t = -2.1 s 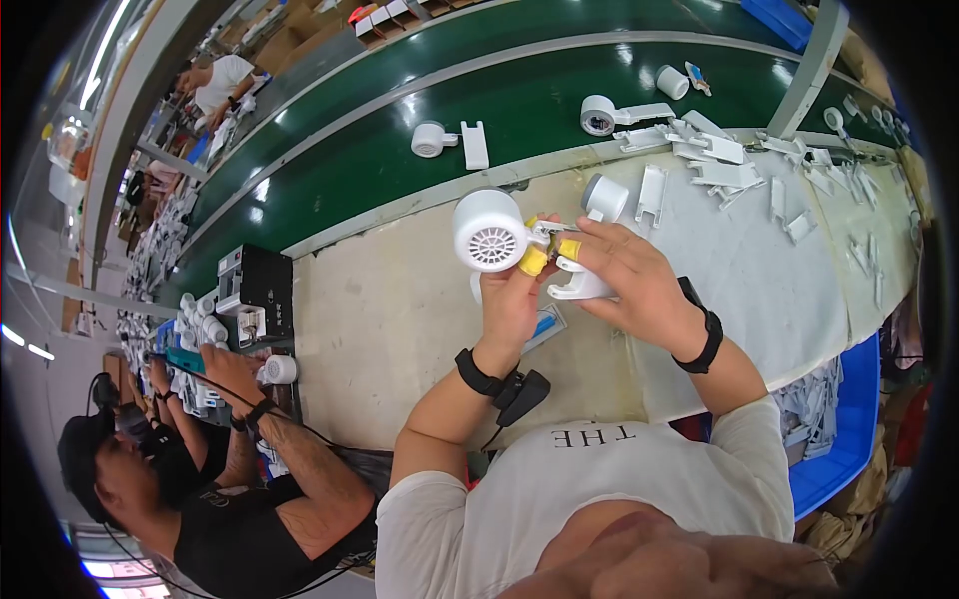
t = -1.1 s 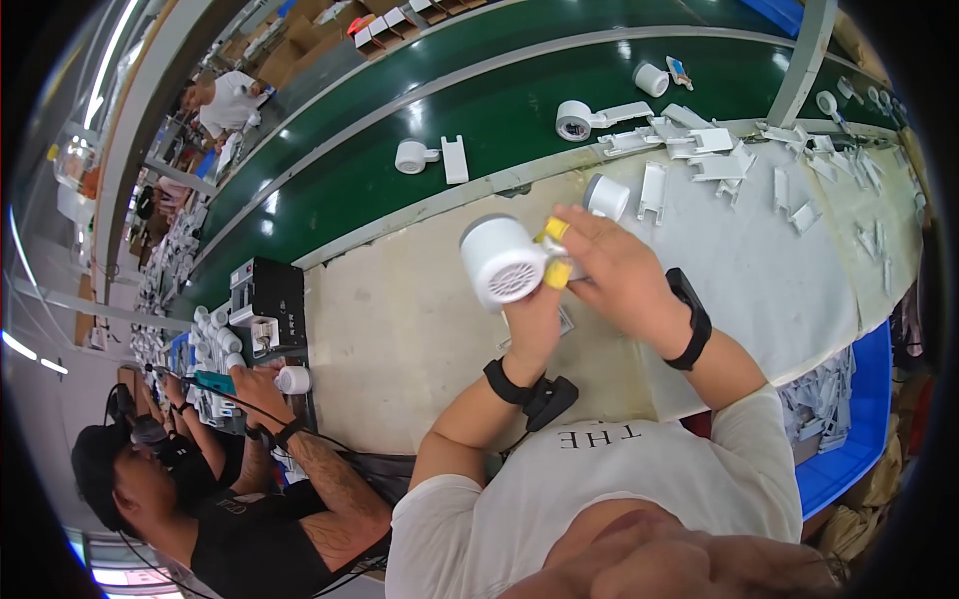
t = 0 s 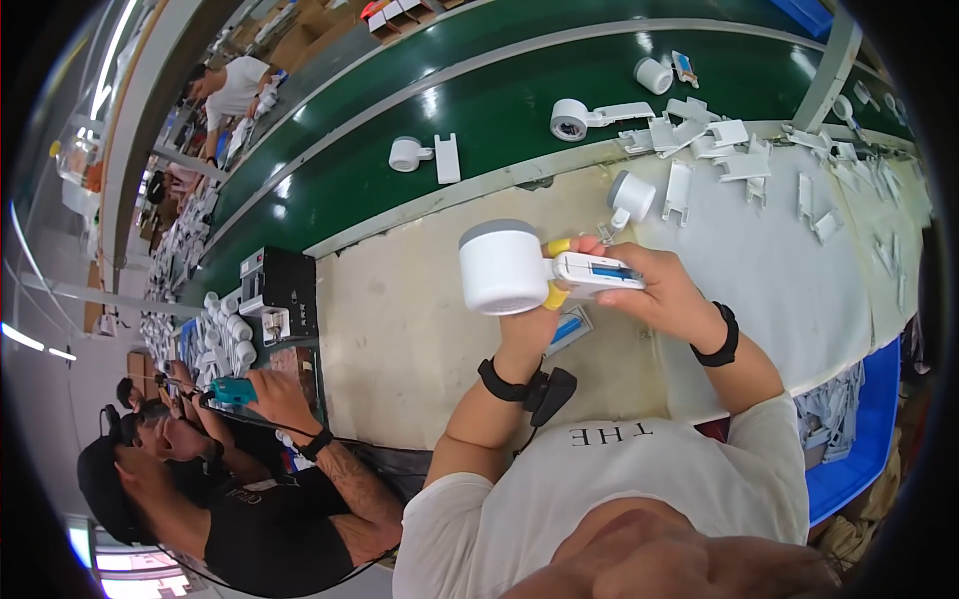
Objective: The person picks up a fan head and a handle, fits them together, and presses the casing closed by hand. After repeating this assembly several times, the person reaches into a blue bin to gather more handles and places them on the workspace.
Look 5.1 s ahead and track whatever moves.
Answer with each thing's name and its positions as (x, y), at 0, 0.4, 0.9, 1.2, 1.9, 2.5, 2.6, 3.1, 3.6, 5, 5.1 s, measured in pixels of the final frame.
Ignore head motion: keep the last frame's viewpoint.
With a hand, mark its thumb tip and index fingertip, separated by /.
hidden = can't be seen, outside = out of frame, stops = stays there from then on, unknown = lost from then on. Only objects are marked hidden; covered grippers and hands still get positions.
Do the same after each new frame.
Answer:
white handheld fan: (518, 270) (525, 256) (495, 254) (501, 253) (469, 241) (435, 341) stops
white handle cover: (590, 285) (595, 283) (575, 266) (592, 271) (549, 280) (422, 385) (422, 385) hidden hidden hidden hidden
white round fan head: (405, 153) (405, 153) (405, 153) (405, 153) (405, 153) (405, 153) (405, 153) (405, 153) (333, 155) (687, 224) (691, 230)
fan handle with blue battery: (447, 159) (447, 159) (447, 159) (447, 159) (447, 159) (447, 159) (447, 159) (371, 164) (379, 167) (594, 245) (598, 249)
white fan with grey rim and loose handle: (571, 120) (571, 120) (571, 120) (571, 120) (571, 120) (571, 120) (571, 120) (571, 120) (463, 143) (603, 184) (603, 184)
pile of white handle covers: (707, 135) (707, 135) (707, 135) (707, 135) (707, 135) (683, 134) (692, 164) (724, 193) stops
left hand: (571, 277)/(567, 235) (574, 264)/(575, 234) (537, 249)/(537, 216) (548, 258)/(549, 222) (490, 250)/(504, 229) (410, 283)/(388, 259) (406, 231)/(385, 215) (391, 179)/(384, 172) (389, 157)/(394, 149) (605, 262)/(611, 242) (608, 270)/(613, 251)
right hand: (605, 299)/(602, 262) (602, 295)/(613, 270) (603, 269)/(606, 261) (619, 281)/(625, 278) (585, 309)/(593, 290) (651, 148)/(660, 123) (662, 169)/(666, 140) (613, 156)/(604, 136) (610, 148)/(588, 130) (666, 244)/(683, 216) (668, 245)/(687, 225)

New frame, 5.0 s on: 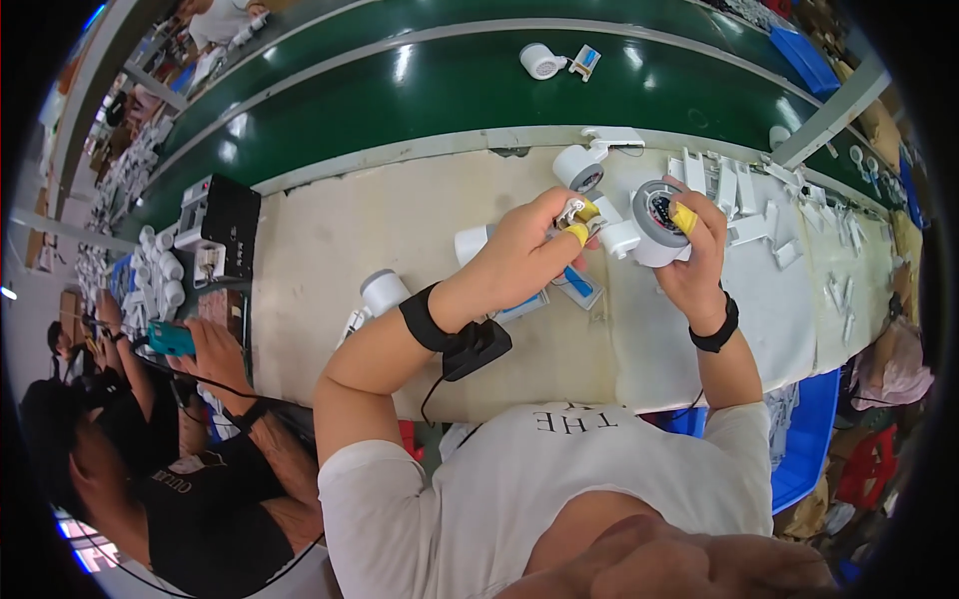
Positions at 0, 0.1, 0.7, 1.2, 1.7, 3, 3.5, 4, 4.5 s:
white round fan head: (659, 220) (659, 228) (647, 235) (630, 231) (623, 217) (623, 227) (671, 241) (581, 149) (499, 176)
fan handle with blue battery: (572, 219) (571, 225) (561, 236) (572, 252) (567, 242) (562, 246) (614, 294) (583, 259) (570, 232)
left hand: (581, 236)/(588, 220) (582, 245)/(588, 228) (580, 257)/(570, 236) (574, 273)/(573, 245) (571, 260)/(567, 240) (574, 269)/(571, 246) (570, 273)/(570, 269) (519, 212)/(540, 203) (517, 212)/(530, 191)
right hand: (639, 233)/(667, 207) (641, 235)/(669, 216) (660, 257)/(659, 195) (642, 265)/(618, 195) (627, 244)/(602, 184) (643, 256)/(616, 184) (611, 256)/(593, 197) (802, 279)/(808, 256) (782, 242)/(794, 249)

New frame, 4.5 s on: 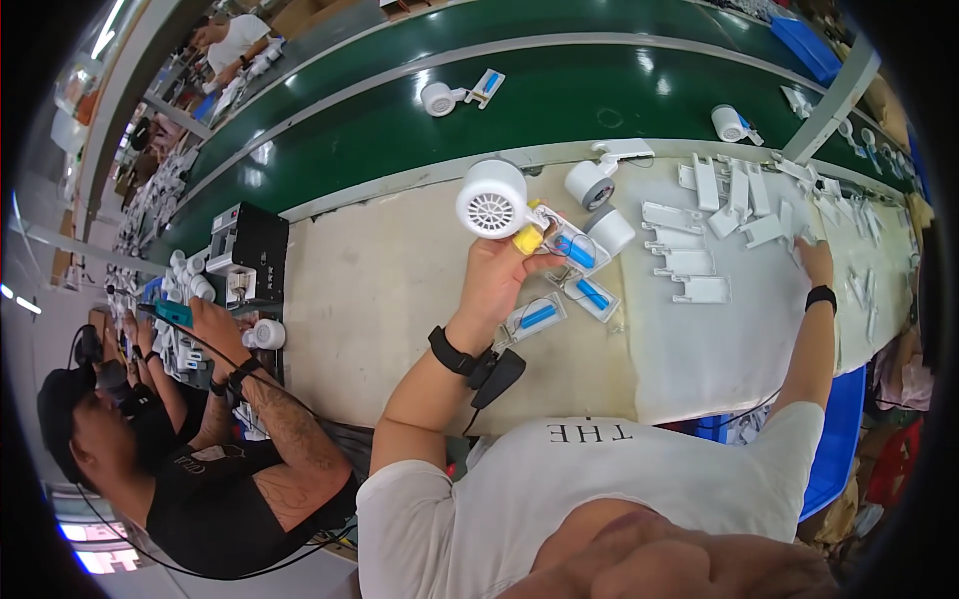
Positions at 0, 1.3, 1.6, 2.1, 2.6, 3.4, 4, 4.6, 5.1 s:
white round fan head: (493, 199) (510, 234) (532, 243) (496, 224) (512, 238) (499, 244) (452, 229) (457, 218) (463, 199)
fan handle with blue battery: (571, 246) (569, 248) (580, 255) (571, 242) (575, 240) (556, 237) (572, 246) (559, 237) (561, 229)
white handle cover: hidden (597, 307) (590, 299) (603, 291) (592, 285) (571, 261) (564, 269) (553, 258) (553, 247)
left hand: (529, 229)/(542, 207) (550, 256)/(556, 222) (560, 267)/(563, 236) (541, 246)/(546, 214) (553, 256)/(554, 221) (545, 256)/(543, 219) (517, 252)/(518, 214) (514, 239)/(514, 204) (519, 222)/(522, 197)
right hand: (802, 238)/(814, 244) (602, 291)/(591, 270) (597, 295)/(585, 270) (615, 282)/(595, 251) (600, 292)/(582, 249) (583, 274)/(576, 226) (590, 294)/(590, 269) (580, 263)/(577, 251) (567, 265)/(575, 268)

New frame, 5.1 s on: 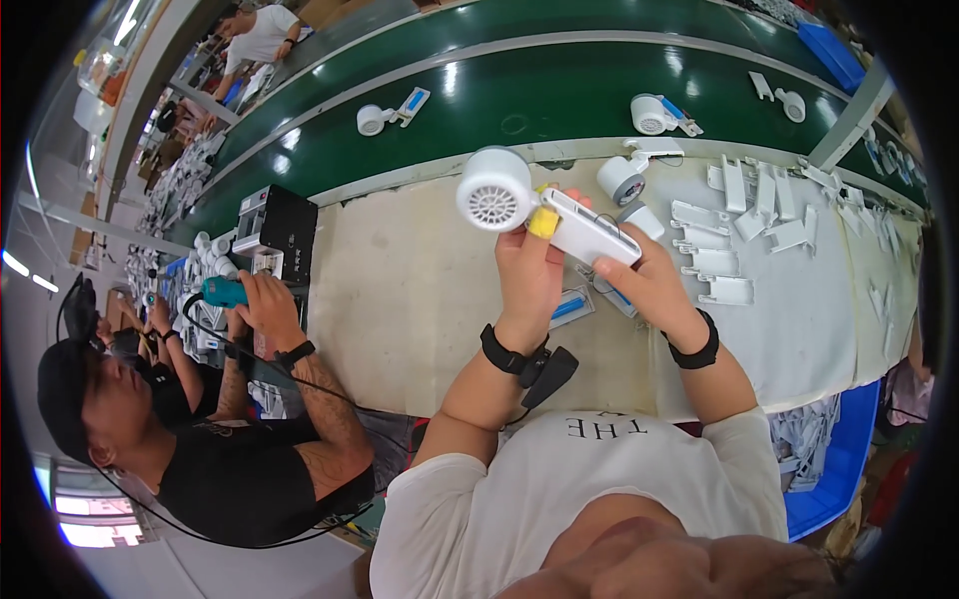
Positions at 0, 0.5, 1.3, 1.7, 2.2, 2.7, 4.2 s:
white round fan head: (496, 189) (497, 199) (509, 197) (546, 160) (521, 182) (385, 280) (385, 280)
fan handle with blue battery: (593, 222) (592, 246) (590, 256) (598, 238) (523, 269) (367, 330) (367, 330)
white handle cover: (584, 240) (580, 263) (577, 268) (608, 233) (524, 277) (376, 333) (376, 333)
white round fan head: (370, 120) (370, 120) (370, 120) (370, 120) (370, 120) (370, 120) (675, 262)
fan handle with blue battery: (412, 105) (412, 105) (412, 105) (412, 105) (412, 105) (412, 105) (565, 271)
left hand: (552, 213)/(555, 189) (546, 232)/(555, 207) (559, 233)/(568, 213) (544, 205)/(576, 191) (524, 226)/(523, 214) (375, 270)/(366, 255) (573, 238)/(611, 231)
right hand: (597, 259)/(605, 262) (584, 293)/(595, 277) (583, 293)/(587, 275) (632, 232)/(599, 271) (588, 292)/(582, 261) (625, 280)/(616, 255) (658, 306)/(690, 217)

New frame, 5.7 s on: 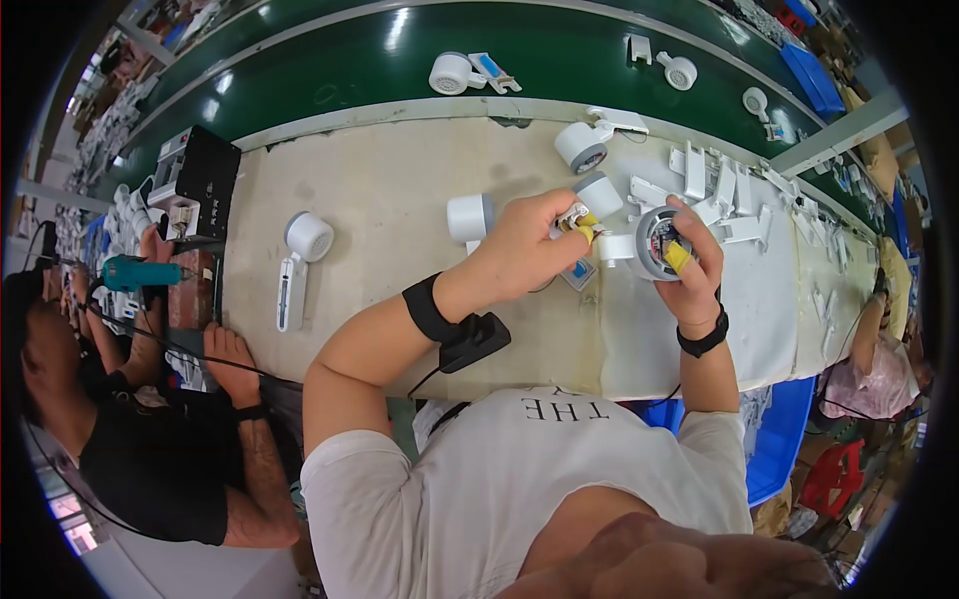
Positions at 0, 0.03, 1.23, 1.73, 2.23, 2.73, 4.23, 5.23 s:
white round fan head: (659, 244) (657, 245) (632, 227) (604, 231) (577, 162) (615, 187) (641, 234) (668, 205)
fan handle with blue battery: (572, 223) (572, 225) (572, 243) (532, 277) (562, 262) (547, 258) (587, 241) (551, 230)
white handle cover: hidden hidden hidden hidden (734, 232) (671, 186) (663, 262) (690, 252)
left hand: (578, 243)/(586, 231) (578, 244)/(586, 232) (582, 261)/(576, 226) (581, 266)/(579, 253) (578, 205)/(596, 205) (595, 223)/(600, 216) (601, 249)/(619, 218) (585, 204)/(593, 200)
right hand: (652, 246)/(664, 237) (652, 245)/(664, 239) (634, 260)/(624, 187) (631, 250)/(620, 193) (747, 245)/(740, 217) (677, 209)/(666, 166) (671, 202)/(632, 216) (690, 216)/(660, 190)

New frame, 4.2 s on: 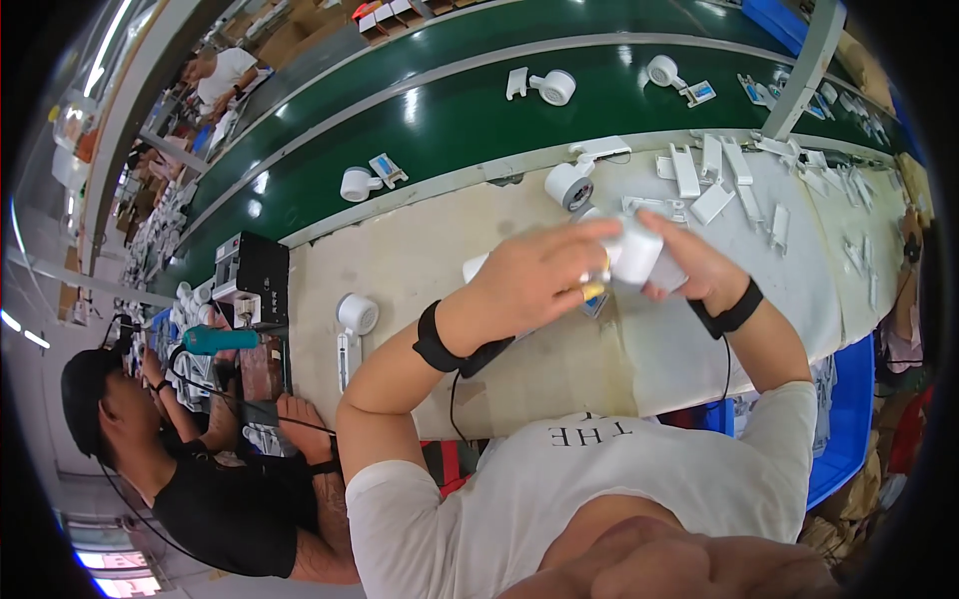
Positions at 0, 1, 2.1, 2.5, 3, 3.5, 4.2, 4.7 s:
white round fan head: (629, 250) (650, 212) (617, 227) (552, 193) (490, 206) (450, 220) (409, 272) (425, 317)
fan handle with blue battery: (587, 270) (563, 266) (576, 256) (544, 294) (551, 218) (558, 225) (467, 318) (412, 374)
white handle cover: (668, 270) (683, 251) (633, 202) (633, 171) (574, 235) (551, 246) (458, 327) (405, 373)
left hand: (586, 274)/(589, 243) (563, 239)/(573, 233) (578, 276)/(568, 247) (565, 244)/(578, 236) (526, 223)/(530, 197) (507, 230)/(505, 201) (419, 303)/(406, 292) (330, 209)/(318, 206)
right hand: (648, 211)/(622, 235) (659, 219)/(640, 203) (623, 253)/(610, 175) (638, 226)/(615, 187) (576, 257)/(575, 200) (576, 261)/(576, 223) (587, 304)/(577, 281) (452, 147)/(439, 122)

